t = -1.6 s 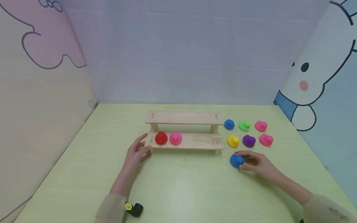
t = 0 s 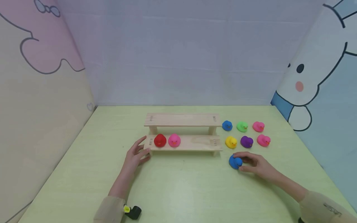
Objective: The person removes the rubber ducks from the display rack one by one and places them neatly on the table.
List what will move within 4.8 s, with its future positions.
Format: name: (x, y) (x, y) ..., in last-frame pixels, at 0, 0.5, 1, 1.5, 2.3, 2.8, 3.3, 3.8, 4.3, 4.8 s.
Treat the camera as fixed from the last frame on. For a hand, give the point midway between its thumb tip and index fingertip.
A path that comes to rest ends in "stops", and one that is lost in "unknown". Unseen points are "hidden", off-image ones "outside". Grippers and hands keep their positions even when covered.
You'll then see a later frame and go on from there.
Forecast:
right hand: (235, 161) (235, 160) (236, 157) (235, 141) (207, 136) (194, 135) (183, 137) (175, 137) (173, 139) (171, 140)

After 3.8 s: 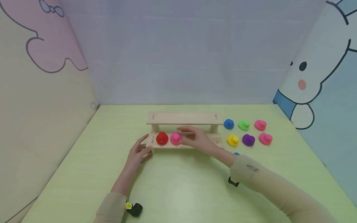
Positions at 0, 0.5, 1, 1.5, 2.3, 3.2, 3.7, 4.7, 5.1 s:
pink rubber duck: (176, 139) (176, 139) (176, 139) (176, 139) (175, 139) (189, 137) (207, 138) (247, 145) (255, 152)
right hand: (177, 135) (175, 137) (173, 138) (173, 139) (172, 139) (186, 138) (206, 138) (246, 145) (253, 152)

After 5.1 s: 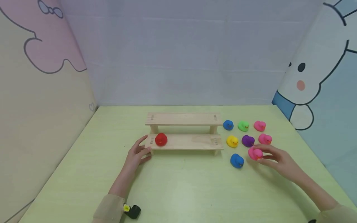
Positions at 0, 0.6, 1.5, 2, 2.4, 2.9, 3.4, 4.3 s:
pink rubber duck: (255, 153) (253, 159) stops
right hand: (253, 152) (253, 158) (254, 159) (254, 159) (255, 159) (255, 159) (255, 159) (245, 139)

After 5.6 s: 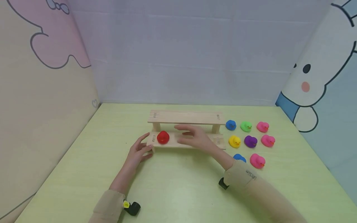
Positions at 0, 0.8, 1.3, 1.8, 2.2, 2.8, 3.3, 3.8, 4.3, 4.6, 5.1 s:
red rubber duck: (163, 138) (162, 137) (163, 139) (169, 142) (177, 143) (199, 140) (221, 140) (239, 145) (254, 150) (261, 149) (271, 152)
right hand: (175, 134) (158, 136) (160, 139) (167, 141) (175, 143) (198, 142) (221, 141) (238, 146) (253, 151) (261, 151) (271, 152)

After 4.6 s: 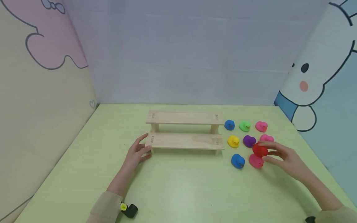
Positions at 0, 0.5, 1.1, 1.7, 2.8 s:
red rubber duck: (260, 149) (270, 152) (274, 158) (277, 158) (278, 158)
right hand: (259, 151) (270, 152) (274, 157) (277, 157) (278, 157)

